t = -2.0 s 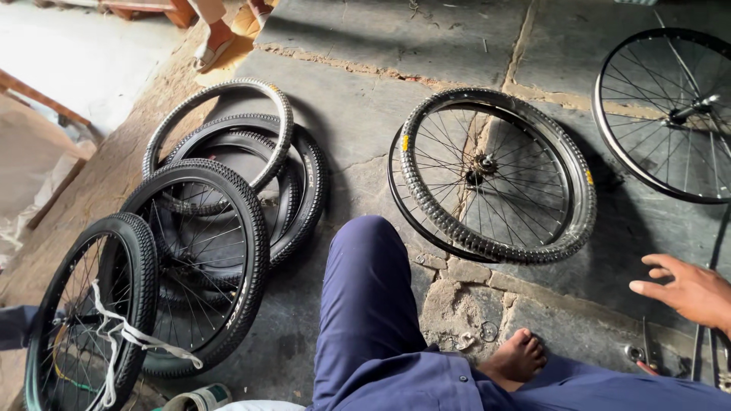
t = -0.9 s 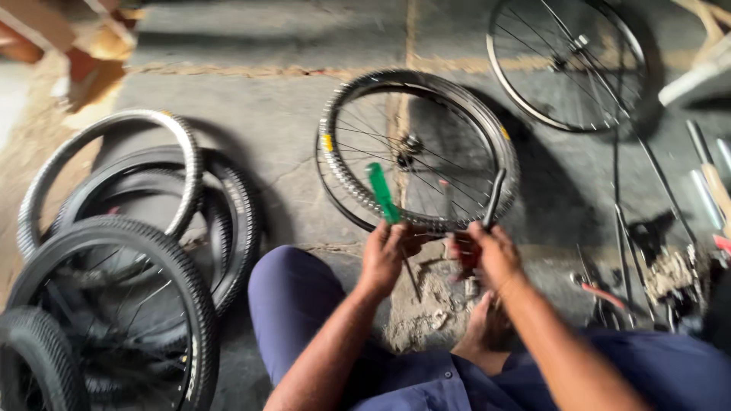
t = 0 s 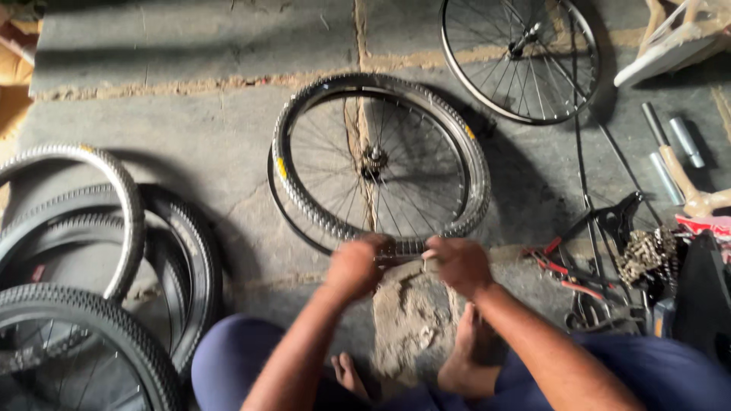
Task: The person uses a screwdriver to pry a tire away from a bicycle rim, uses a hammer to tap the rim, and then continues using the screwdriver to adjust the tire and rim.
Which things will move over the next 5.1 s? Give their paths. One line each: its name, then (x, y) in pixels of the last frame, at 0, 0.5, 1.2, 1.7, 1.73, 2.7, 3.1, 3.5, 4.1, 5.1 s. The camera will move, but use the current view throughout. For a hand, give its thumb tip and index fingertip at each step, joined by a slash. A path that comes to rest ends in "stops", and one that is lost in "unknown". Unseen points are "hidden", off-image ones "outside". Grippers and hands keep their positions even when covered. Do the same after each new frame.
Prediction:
bicycle wheel with knobby yellow-labeled tire: (378, 167) (393, 166) (389, 165) (390, 166) (390, 166) (391, 182) (393, 164) (384, 172) (395, 158) (382, 146)
green-handled screwdriver: (436, 251) (510, 167) (497, 164) (499, 173) (499, 174) (465, 268) (473, 196) (385, 177) (355, 181) (264, 245)
left hand: (387, 256)/(382, 242) (316, 141)/(289, 122) (300, 149)/(282, 143) (309, 145)/(288, 142) (309, 144)/(288, 141) (306, 143)/(297, 141) (303, 144)/(294, 144) (300, 147)/(288, 150) (302, 148)/(290, 148) (311, 147)/(296, 145)
right hand: (435, 254)/(435, 239) (495, 175)/(510, 169) (486, 171)/(503, 152) (486, 174)/(504, 163) (486, 175)/(504, 165) (456, 267)/(469, 258) (455, 188)/(464, 193) (368, 176)/(381, 170) (358, 184)/(356, 182) (265, 239)/(270, 244)

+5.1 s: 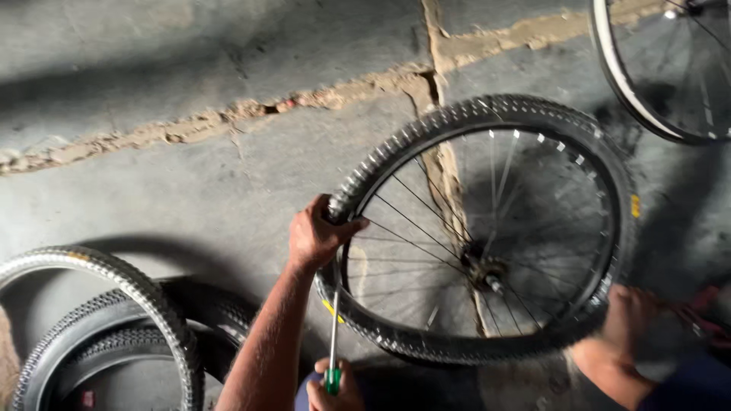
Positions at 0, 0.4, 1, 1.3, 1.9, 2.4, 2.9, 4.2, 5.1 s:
bicycle wheel with knobby yellow-labeled tire: (480, 234) (463, 228) (473, 222) (469, 223) (468, 219) (457, 225) (469, 232) (473, 218) (467, 208)
green-handled screwdriver: (333, 368) (361, 340) (424, 334) (457, 307) (414, 286) (329, 386) (351, 385) (420, 318) (420, 254)
left hand: (366, 224)/(338, 207) (352, 234)/(321, 226) (347, 230)/(317, 209) (339, 225)/(311, 216) (338, 227)/(310, 216) (346, 239)/(329, 214) (347, 259)/(318, 255) (355, 224)/(327, 211) (345, 218)/(314, 210)
right hand: (334, 364)/(336, 355) (354, 358)/(358, 337) (443, 372)/(437, 343) (465, 317)/(457, 291) (416, 296)/(410, 290) (308, 406)/(313, 398) (336, 401)/(343, 389) (426, 345)/(428, 319) (424, 259)/(414, 247)

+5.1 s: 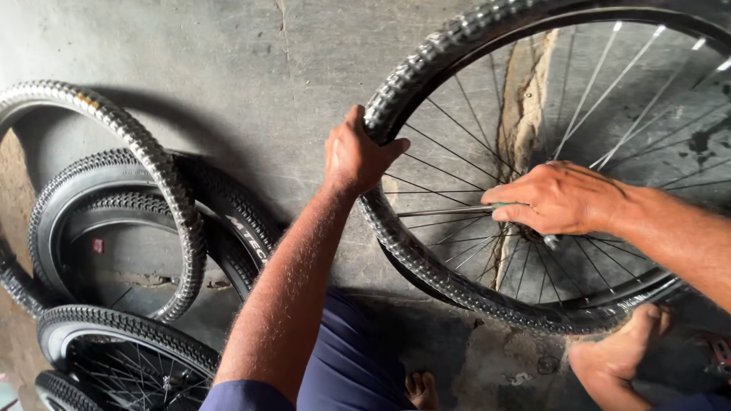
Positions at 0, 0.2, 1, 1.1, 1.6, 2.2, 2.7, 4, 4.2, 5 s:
bicycle wheel with knobby yellow-labeled tire: (565, 166) (557, 159) (521, 166) (530, 155) (557, 153) (552, 166) (545, 165) (529, 162) (525, 153) (483, 173)
green-handled screwdriver: (489, 208) (484, 242) (346, 304) (353, 297) (459, 239) (667, 315) (486, 215) (490, 248) (479, 281) (358, 336)
left hand: (406, 145)/(370, 127) (406, 144)/(371, 127) (402, 151)/(380, 122) (398, 158)/(363, 138) (397, 162)/(373, 152) (400, 159)/(377, 150) (394, 163)/(369, 149) (400, 164)/(373, 153) (400, 162)/(370, 148) (383, 175)/(384, 160)
right hand: (495, 216)/(482, 198) (495, 245)/(476, 239) (323, 307)/(326, 313) (329, 307)/(334, 311) (459, 258)/(459, 235) (670, 336)/(660, 298) (498, 226)/(487, 212) (505, 246)/(494, 247) (472, 284)/(465, 296) (337, 334)/(337, 345)

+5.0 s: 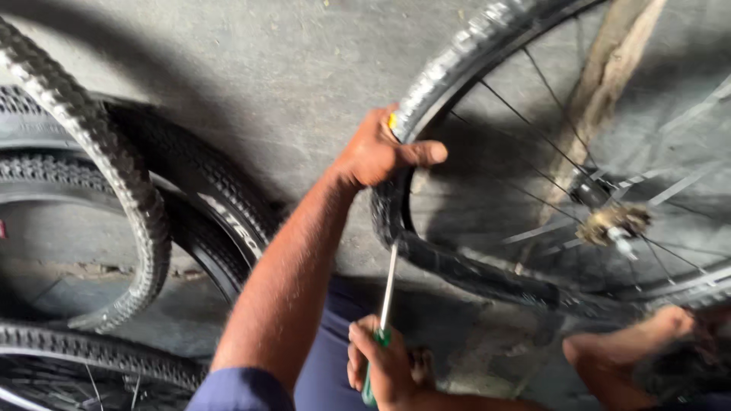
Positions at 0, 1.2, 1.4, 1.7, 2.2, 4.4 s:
bicycle wheel with knobby yellow-labeled tire: (600, 154) (651, 167) (615, 157) (602, 143) (602, 136) hidden
green-handled screwdriver: (383, 329) (434, 291) (494, 232) (483, 246) (494, 225) (693, 287)
left hand: (450, 148)/(430, 120) (449, 170)/(407, 169) (440, 154)/(409, 155) (434, 140)/(399, 146) (437, 143)/(399, 147) unknown
right hand: (358, 329)/(358, 339) (492, 294)/(500, 280) (526, 275)/(529, 257) (515, 281)/(521, 246) (534, 268)/(532, 242) (587, 302)/(592, 301)

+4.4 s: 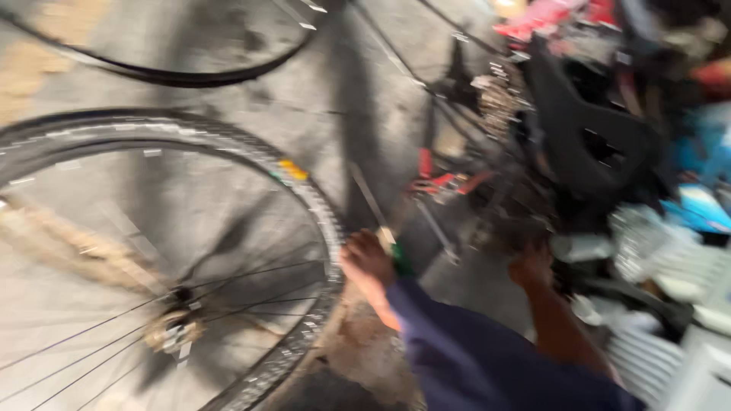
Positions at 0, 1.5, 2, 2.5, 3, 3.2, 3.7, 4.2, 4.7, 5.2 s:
bicycle wheel with knobby yellow-labeled tire: hidden (168, 316) (156, 328) (170, 323) (165, 322) (159, 306) (140, 322) (154, 311) (149, 306) (157, 305)
wooden-handled hammer: hidden hidden hidden hidden outside outside outside outside outside (123, 3)

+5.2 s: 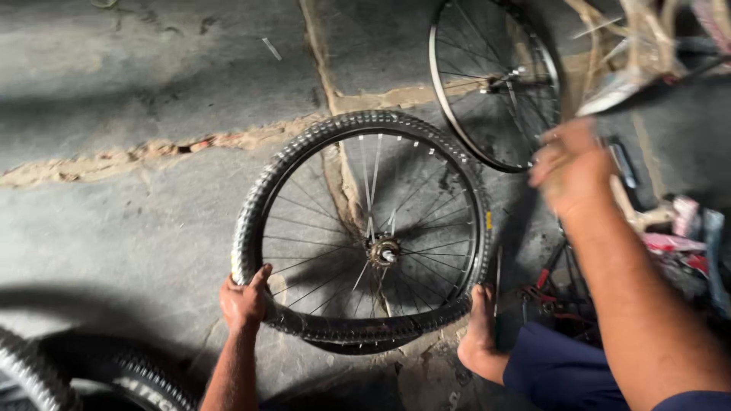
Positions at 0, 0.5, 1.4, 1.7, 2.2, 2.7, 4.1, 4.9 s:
bicycle wheel with knobby yellow-labeled tire: (365, 233) (371, 229) (379, 227) (380, 224) (386, 232) (379, 220) (359, 217) (367, 219)
green-handled screwdriver: (497, 288) (497, 288) (497, 288) (497, 288) (497, 288) (497, 288) (497, 288) (549, 266)
wooden-handled hammer: (585, 114) (632, 153) (548, 120) (387, 146) (330, 191) (263, 178) (538, 275) (516, 263)
left hand: (269, 264)/(251, 273) (272, 257)/(254, 267) (274, 257)/(264, 267) (278, 258)/(266, 265) (281, 262)/(264, 268) (282, 258)/(269, 264) (263, 257)/(251, 256) (275, 255)/(257, 261)
right hand: (571, 124)/(548, 143) (616, 165)/(585, 176) (537, 145)/(516, 161) (392, 152)/(394, 166) (335, 210)/(355, 222) (309, 207)/(331, 205) (524, 294)/(520, 303) (567, 288)/(567, 267)

